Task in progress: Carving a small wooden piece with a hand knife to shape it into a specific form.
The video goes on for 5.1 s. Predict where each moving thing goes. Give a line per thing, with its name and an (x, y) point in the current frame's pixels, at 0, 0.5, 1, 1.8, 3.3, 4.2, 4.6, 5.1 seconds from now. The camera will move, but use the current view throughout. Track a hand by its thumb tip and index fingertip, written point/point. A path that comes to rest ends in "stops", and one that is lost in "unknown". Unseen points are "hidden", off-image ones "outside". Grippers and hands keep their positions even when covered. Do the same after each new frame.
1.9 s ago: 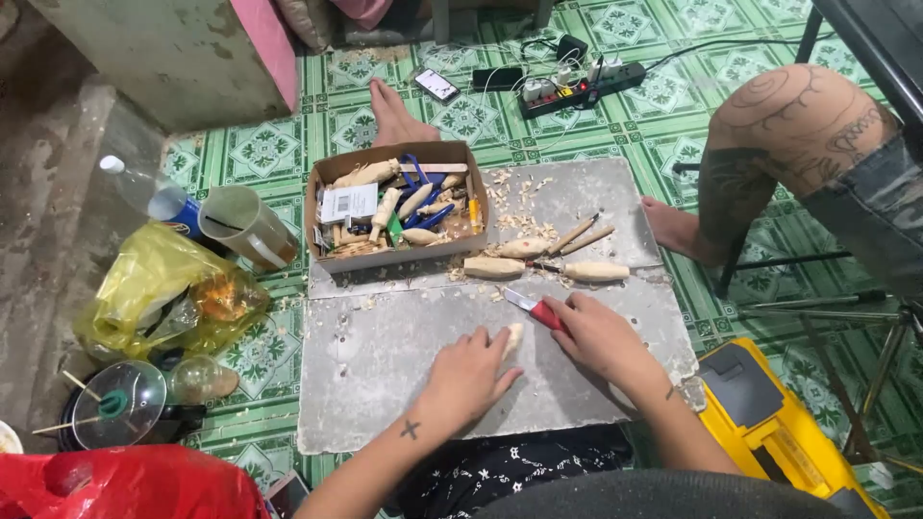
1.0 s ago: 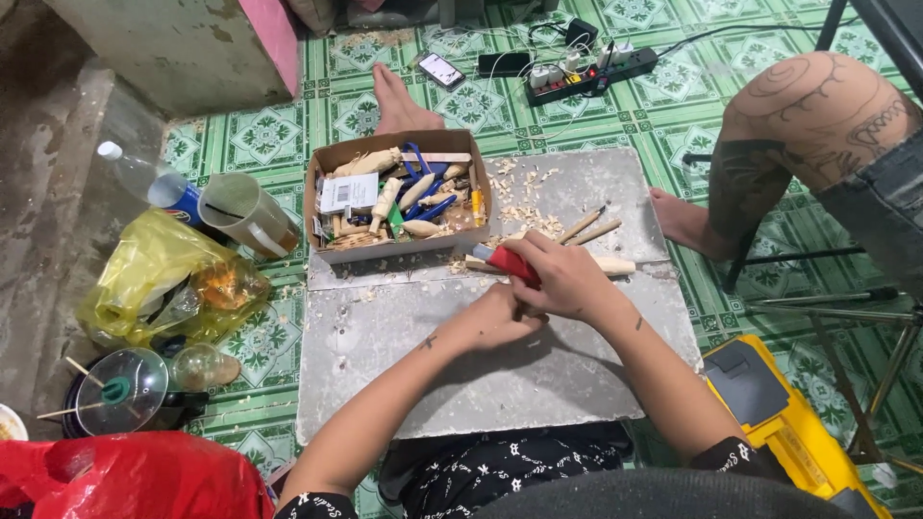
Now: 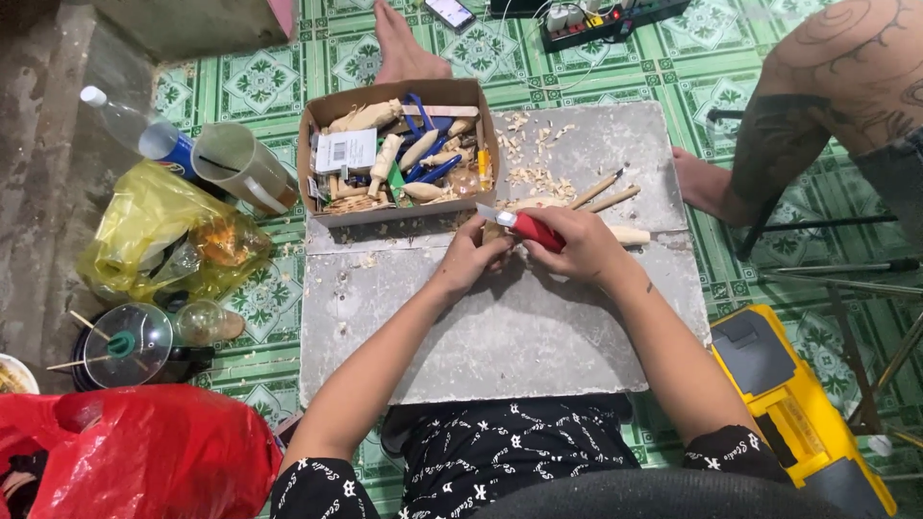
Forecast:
left hand: (508, 242)/(512, 222) (506, 239)/(503, 230) (522, 250)/(501, 256) (526, 249)/(490, 259) (502, 230)/(506, 208) (493, 221)/(500, 208) (490, 220)/(499, 228) (503, 229)/(505, 220)

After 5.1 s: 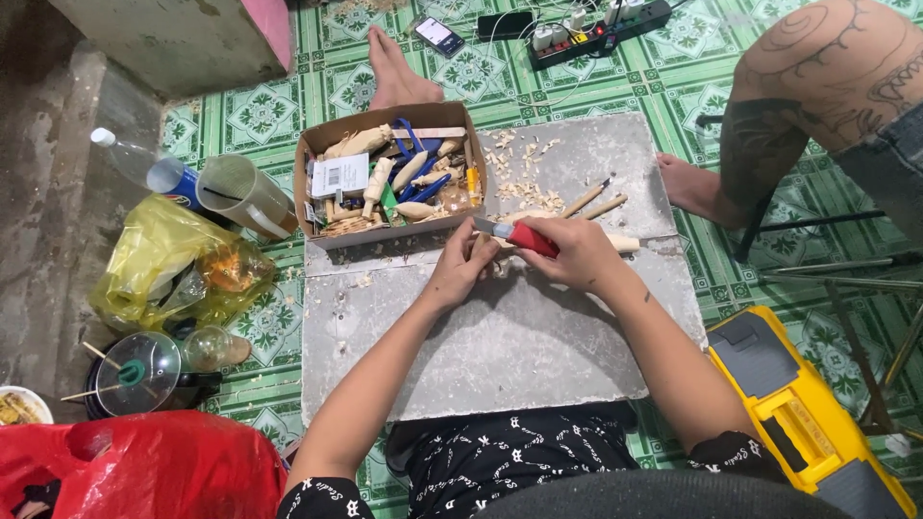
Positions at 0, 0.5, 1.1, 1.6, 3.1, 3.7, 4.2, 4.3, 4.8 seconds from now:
red-handled carving knife: (521, 235) (516, 251) (516, 254) (521, 241) (516, 253) stops
small tapered wooden piece: (482, 245) (478, 253) (476, 253) (461, 245) (477, 254) stops
left hand: (496, 241)/(498, 232) (512, 261)/(496, 261) (520, 264)/(483, 273) (499, 245)/(465, 262) (521, 265)/(482, 273) (522, 263)/(493, 267) (516, 267)/(491, 268) (518, 270)/(487, 270) (519, 270)/(480, 272)
right hand: (522, 253)/(520, 225) (522, 266)/(513, 242) (522, 266)/(513, 241) (523, 259)/(519, 229) (521, 266)/(510, 240) (522, 266)/(515, 238) (523, 271)/(516, 247) (521, 274)/(513, 249) (525, 267)/(514, 243)

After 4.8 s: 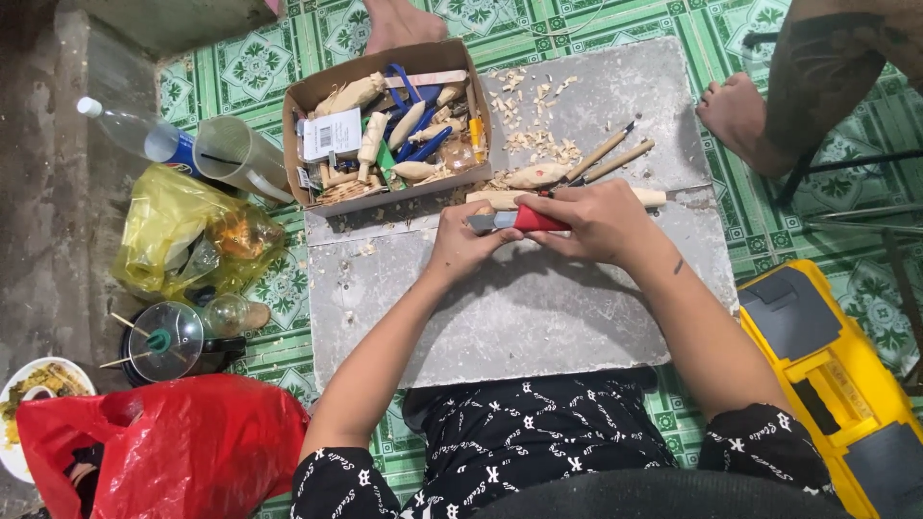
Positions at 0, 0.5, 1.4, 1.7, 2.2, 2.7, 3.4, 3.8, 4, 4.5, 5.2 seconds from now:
left hand: (528, 234)/(485, 238) (529, 225)/(486, 234) (506, 216)/(499, 217) (520, 233)/(507, 222) (521, 235)/(494, 235) (525, 223)/(487, 234) (520, 239)/(495, 237) (525, 238)/(491, 243) (525, 234)/(487, 242) (523, 225)/(485, 233) (530, 237)/(488, 238)

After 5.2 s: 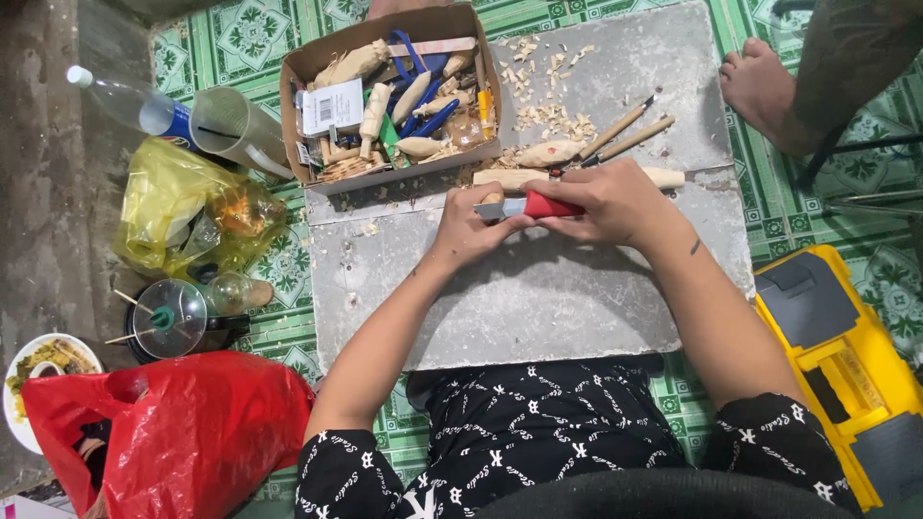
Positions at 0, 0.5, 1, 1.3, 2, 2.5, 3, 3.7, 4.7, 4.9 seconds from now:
red-handled carving knife: (534, 205) (535, 198) (538, 186) (535, 193) (535, 204) (536, 193) (548, 170) (546, 169) (535, 191) (535, 192)
small tapered wooden piece: (490, 205) (487, 203) (474, 195) (480, 199) (492, 204) (484, 200) (483, 192) (485, 184) (459, 180) (458, 180)
left hand: (538, 219)/(494, 219) (541, 209)/(494, 219) (532, 194)/(484, 211) (533, 203)/(496, 206) (537, 220)/(496, 221) (538, 206)/(493, 218) (518, 186)/(500, 205) (504, 178)/(494, 155) (490, 173)/(473, 150) (486, 170)/(474, 151)
right hand: (541, 217)/(529, 189) (543, 208)/(534, 179) (548, 201)/(540, 171) (539, 209)/(535, 178) (543, 216)/(530, 188) (545, 206)/(532, 175) (546, 187)/(548, 152) (546, 190)/(545, 156) (544, 206)/(536, 173) (543, 209)/(536, 177)

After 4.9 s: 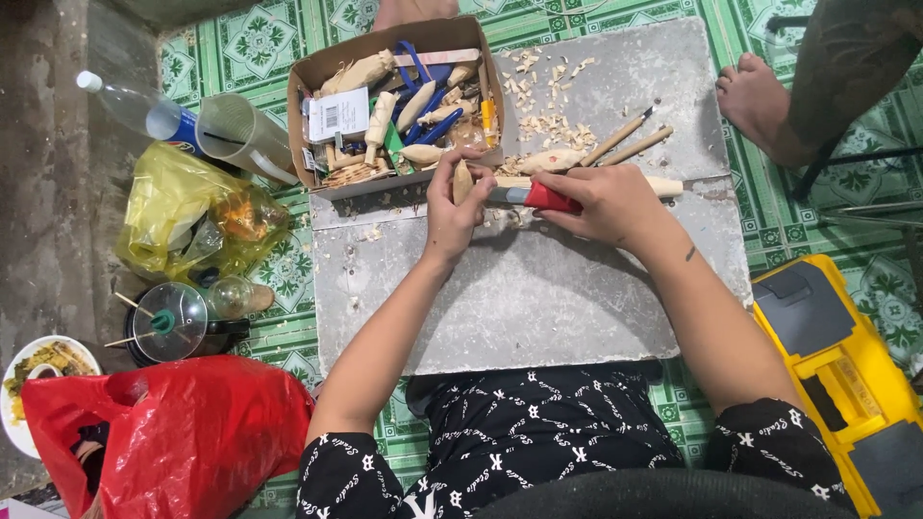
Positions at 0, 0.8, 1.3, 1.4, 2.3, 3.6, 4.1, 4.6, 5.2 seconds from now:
small tapered wooden piece: (461, 183) (493, 206) (492, 208) (492, 208) (481, 203) (495, 209) (491, 213) (492, 211) (485, 208)
left hand: (490, 174)/(478, 155) (515, 203)/(520, 193) (527, 220)/(512, 223) (528, 222)/(503, 227) (538, 207)/(494, 220) (521, 203)/(522, 200) (530, 218)/(510, 220) (535, 227)/(500, 231) (538, 216)/(497, 228)

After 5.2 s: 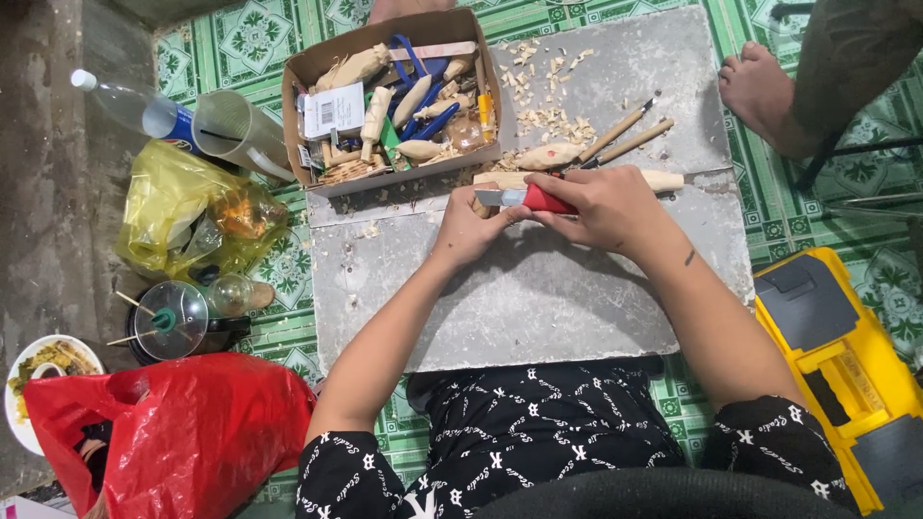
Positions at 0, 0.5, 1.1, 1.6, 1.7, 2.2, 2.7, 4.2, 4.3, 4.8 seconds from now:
small tapered wooden piece: (485, 203) (487, 197) (492, 201) (484, 202) (482, 202) (472, 187) (489, 197) (472, 192) (475, 195) (493, 200)
left hand: (538, 212)/(496, 223) (531, 214)/(498, 216) (537, 222)/(503, 217) (538, 211)/(495, 222) (536, 211)/(495, 221) (523, 194)/(482, 207) (530, 227)/(502, 218) (521, 200)/(479, 213) (528, 204)/(489, 216) (536, 227)/(499, 224)

